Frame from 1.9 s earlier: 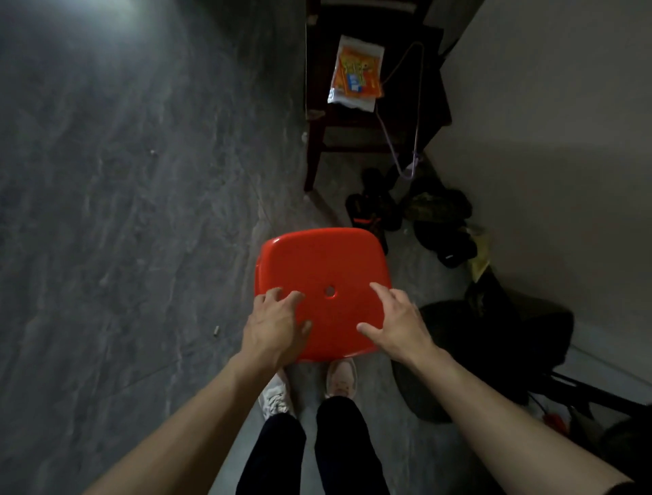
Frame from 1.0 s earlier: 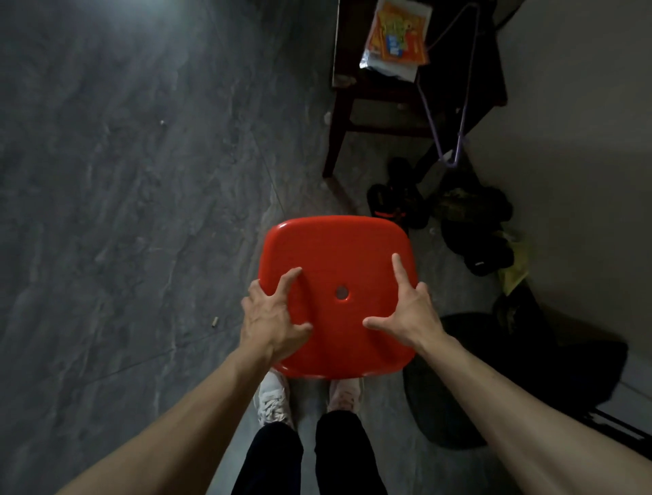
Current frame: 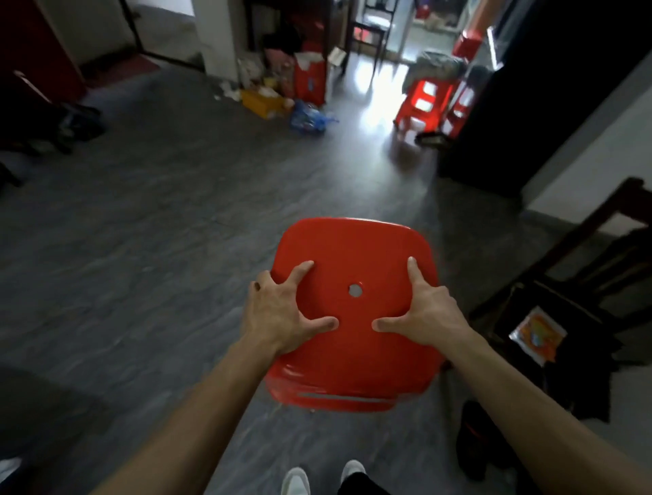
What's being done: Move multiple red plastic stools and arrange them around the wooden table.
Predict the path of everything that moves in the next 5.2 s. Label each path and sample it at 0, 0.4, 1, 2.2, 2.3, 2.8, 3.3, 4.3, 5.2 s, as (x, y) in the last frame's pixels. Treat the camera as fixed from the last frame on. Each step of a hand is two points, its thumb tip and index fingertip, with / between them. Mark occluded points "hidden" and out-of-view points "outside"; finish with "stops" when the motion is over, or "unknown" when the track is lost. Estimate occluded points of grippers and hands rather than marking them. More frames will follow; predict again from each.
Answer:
plain red plastic stool: (354, 303) (289, 218) (132, 155) outside outside outside outside outside outside
left hand: (341, 321)/(311, 258) (277, 229)/(235, 176) (117, 167)/(44, 136) outside outside outside outside outside outside
right hand: (364, 325)/(413, 254) (303, 233)/(336, 168) (151, 162)/(157, 100) outside outside outside outside outside outside

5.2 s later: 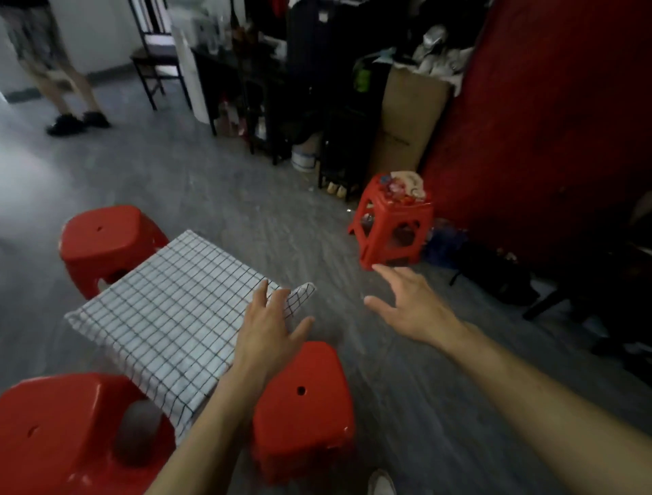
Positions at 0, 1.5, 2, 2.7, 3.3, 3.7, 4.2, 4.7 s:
left hand: (311, 317)/(289, 288) (506, 200)/(489, 194) (457, 158)/(443, 155) (436, 129)/(424, 128) (411, 170)/(404, 170) (403, 186)/(393, 182) (401, 190)/(389, 180) (397, 184)/(382, 175)
right hand: (365, 298)/(377, 265) (539, 197)/(544, 179) (485, 154)/(486, 143) (449, 126)/(445, 122) (419, 170)/(418, 164) (412, 189)/(414, 175) (413, 190)/(415, 172) (408, 185)/(407, 168)

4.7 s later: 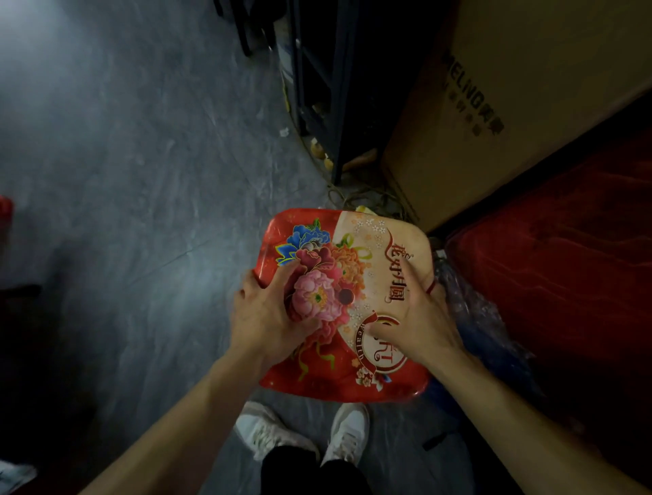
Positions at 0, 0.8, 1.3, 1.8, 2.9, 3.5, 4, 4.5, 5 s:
red plastic stool with floral seat: (344, 300) (137, 290) (41, 286) (54, 284) (49, 287) (57, 292) (61, 291) (98, 257) (137, 232)
left hand: (320, 320)/(297, 261) outside outside outside outside outside outside outside (9, 265)/outside
right hand: (362, 330)/(408, 253) (44, 307)/(46, 197) outside outside outside outside outside (14, 249)/(28, 185) (74, 218)/(90, 164)

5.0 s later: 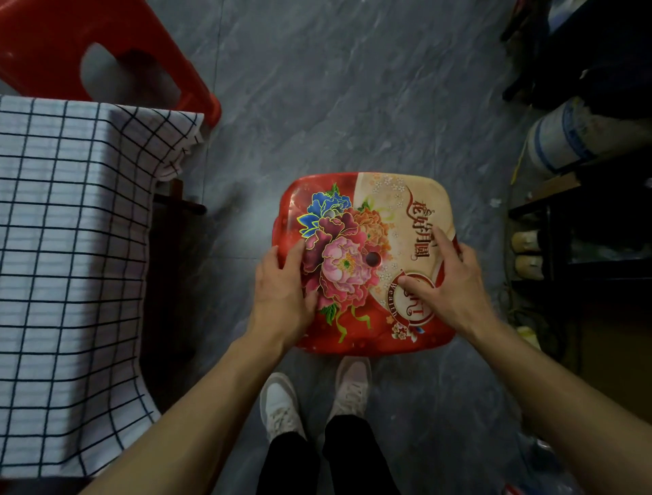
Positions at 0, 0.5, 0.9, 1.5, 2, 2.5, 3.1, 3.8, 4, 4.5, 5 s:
red plastic stool with floral seat: (369, 262) (383, 265) (393, 275) (388, 268) (371, 277) stops
left hand: (315, 287)/(301, 240) (342, 292)/(333, 240) (361, 309)/(343, 257) (354, 306)/(339, 252) (347, 324)/(320, 268) (117, 331)/(112, 235) unknown
right hand: (398, 278)/(438, 226) (421, 289)/(463, 238) (436, 299)/(474, 247) (430, 297)/(468, 248) (416, 301)/(448, 253) (386, 339)/(422, 196) unknown

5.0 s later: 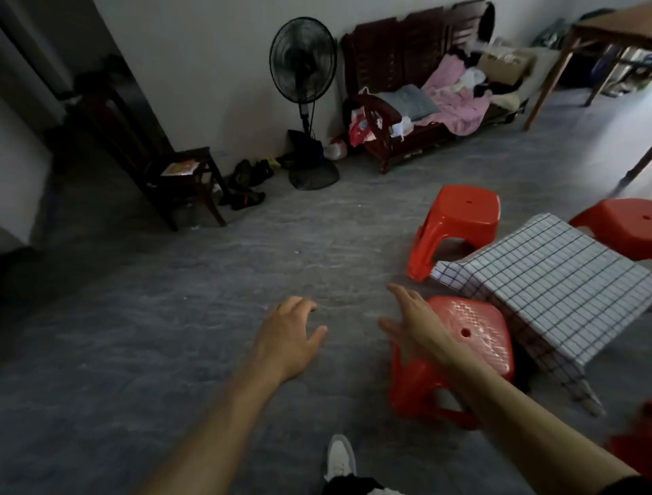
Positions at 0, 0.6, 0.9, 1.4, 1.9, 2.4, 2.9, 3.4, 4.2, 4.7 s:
plain red plastic stool: (453, 357) (453, 357) (453, 357) (453, 357) (453, 357) (453, 357) (453, 357) (445, 364) (446, 376) (446, 375)
left hand: (326, 324)/(314, 307) (346, 230)/(342, 219) (365, 201)/(367, 196) (411, 208)/(420, 204) (472, 206)/(481, 207) (498, 226)/(507, 232) (472, 280)/(482, 284) (457, 310)/(479, 305) (475, 330)/(504, 337) (467, 329)/(501, 333)
right hand: (379, 322)/(388, 286) (392, 238)/(413, 213) (403, 208)/(429, 196) (445, 216)/(479, 218) (490, 230)/(524, 244) (486, 245)/(511, 267) (467, 306)/(485, 327) (447, 334)/(475, 362) (443, 336)/(464, 372) (449, 341)/(471, 378)

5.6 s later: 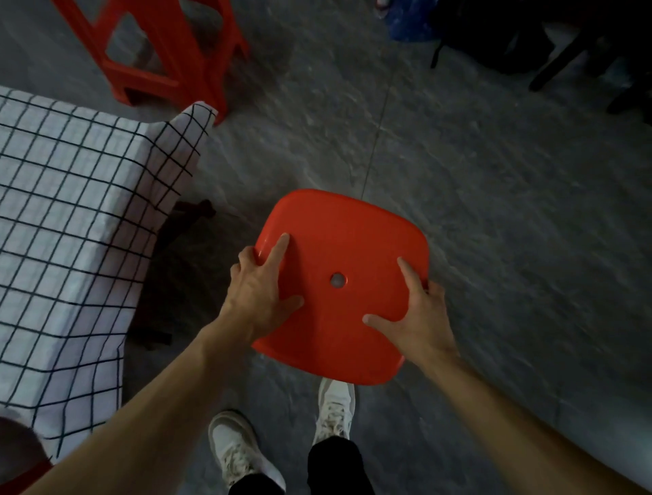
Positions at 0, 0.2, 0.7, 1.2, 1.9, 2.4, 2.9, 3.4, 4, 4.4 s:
plain red plastic stool: (339, 283) (350, 290) (360, 291) (350, 294) (331, 310) stops
left hand: (301, 299)/(283, 229) (314, 303)/(298, 233) (324, 305)/(308, 234) (316, 314)/(292, 244) (237, 300)/(215, 249) unknown
right hand: (362, 317)/(406, 255) (376, 325)/(420, 263) (389, 324)/(428, 262) (381, 324)/(416, 262) (313, 312)/(336, 258) unknown

